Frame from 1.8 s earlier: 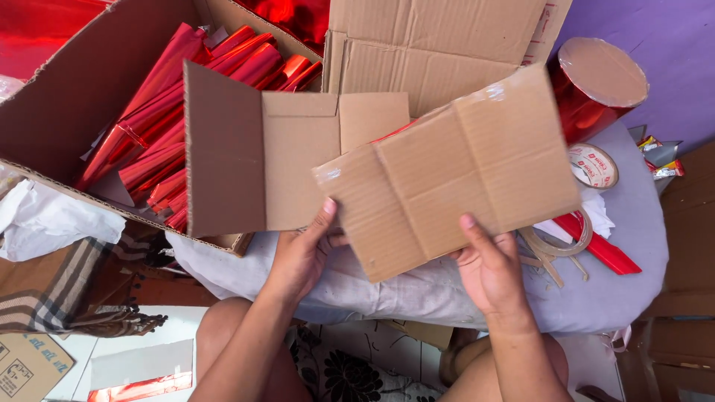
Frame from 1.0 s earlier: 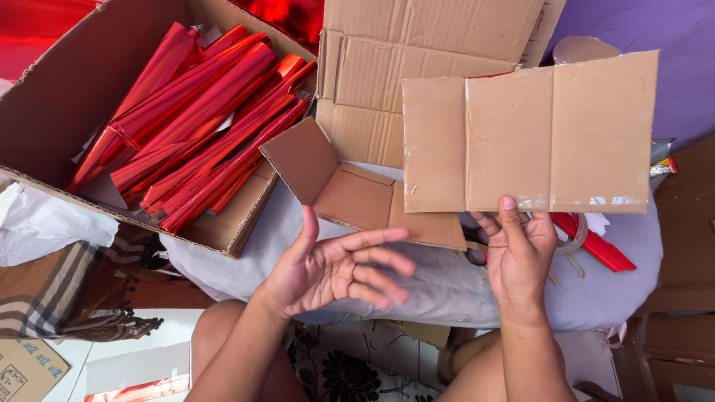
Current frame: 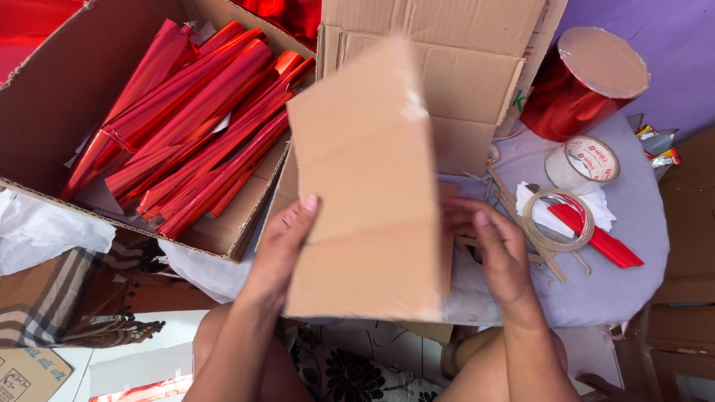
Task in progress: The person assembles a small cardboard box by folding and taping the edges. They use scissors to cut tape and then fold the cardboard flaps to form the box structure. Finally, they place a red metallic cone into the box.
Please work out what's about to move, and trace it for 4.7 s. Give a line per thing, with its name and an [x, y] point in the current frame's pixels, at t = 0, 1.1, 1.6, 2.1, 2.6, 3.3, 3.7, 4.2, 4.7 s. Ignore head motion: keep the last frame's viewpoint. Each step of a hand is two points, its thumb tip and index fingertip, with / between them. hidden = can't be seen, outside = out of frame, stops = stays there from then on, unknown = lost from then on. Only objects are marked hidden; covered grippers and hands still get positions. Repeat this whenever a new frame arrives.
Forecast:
creased cardboard panel with tape bits: [366, 184] [274, 201] [310, 187] [332, 169] [367, 154] [404, 182] [414, 172] [396, 202] [364, 212]
folded cardboard piece with green print: [445, 234] [398, 211] [456, 140] [405, 110] stops
left hand: [317, 192]/[337, 209] [258, 224]/[285, 222] [285, 214]/[296, 207] [330, 212]/[323, 217] [362, 218]/[356, 221] [372, 234]/[369, 238] [381, 235]/[373, 241] [367, 214]/[366, 224] [320, 201]/[343, 212]
right hand: [478, 212]/[451, 200] [466, 227]/[450, 214] [498, 165]/[508, 155] [476, 154]/[504, 117] [450, 216]/[463, 161] [463, 212]/[491, 236] [480, 205]/[468, 231] [475, 224]/[466, 247] [446, 253]/[439, 236]

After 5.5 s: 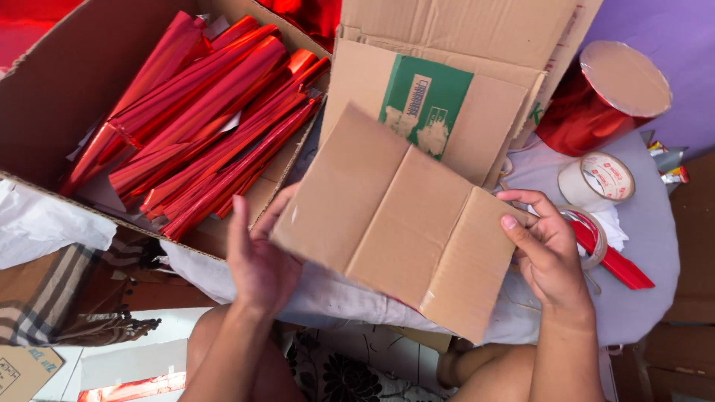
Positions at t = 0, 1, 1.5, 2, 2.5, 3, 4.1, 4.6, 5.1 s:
creased cardboard panel with tape bits: [404, 223] [345, 251] stops
red metallic foil sheet: hidden hidden hidden hidden [256, 163] [239, 160] [207, 179] [229, 178] [332, 178]
left hand: [234, 198]/[305, 183] [238, 204]/[237, 182] [231, 208]/[222, 201] [214, 201]/[215, 204] [220, 210]/[219, 212] [227, 223]/[211, 217] [192, 212]/[183, 202] [211, 217]/[191, 200] [236, 237]/[238, 267]
right hand: [508, 220]/[507, 195] [403, 247]/[397, 228] [401, 246]/[392, 231] [389, 261]/[380, 250] [263, 234]/[246, 231] [227, 194]/[219, 194] [213, 172]/[206, 173] [268, 167]/[238, 185] [439, 213]/[460, 183]

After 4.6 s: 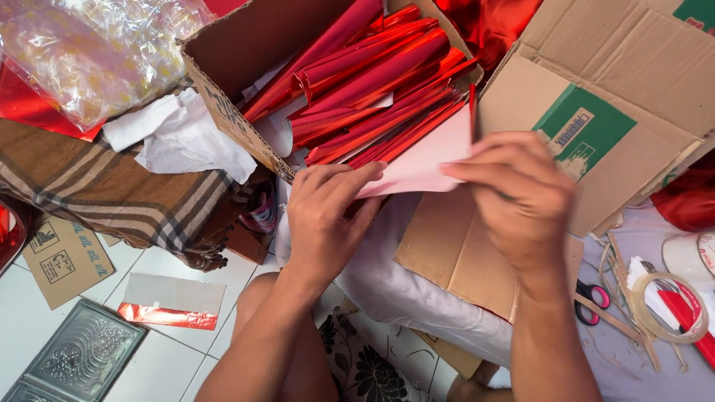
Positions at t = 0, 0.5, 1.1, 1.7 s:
red metallic foil sheet: [425, 156] [510, 183] [520, 260] [520, 252]
left hand: [379, 186]/[379, 166] [417, 212]/[405, 240] [448, 232]/[479, 211] [471, 222]/[455, 174]
right hand: [467, 158]/[446, 166] [592, 246]/[623, 224] [591, 263]/[598, 246] [587, 267]/[596, 241]

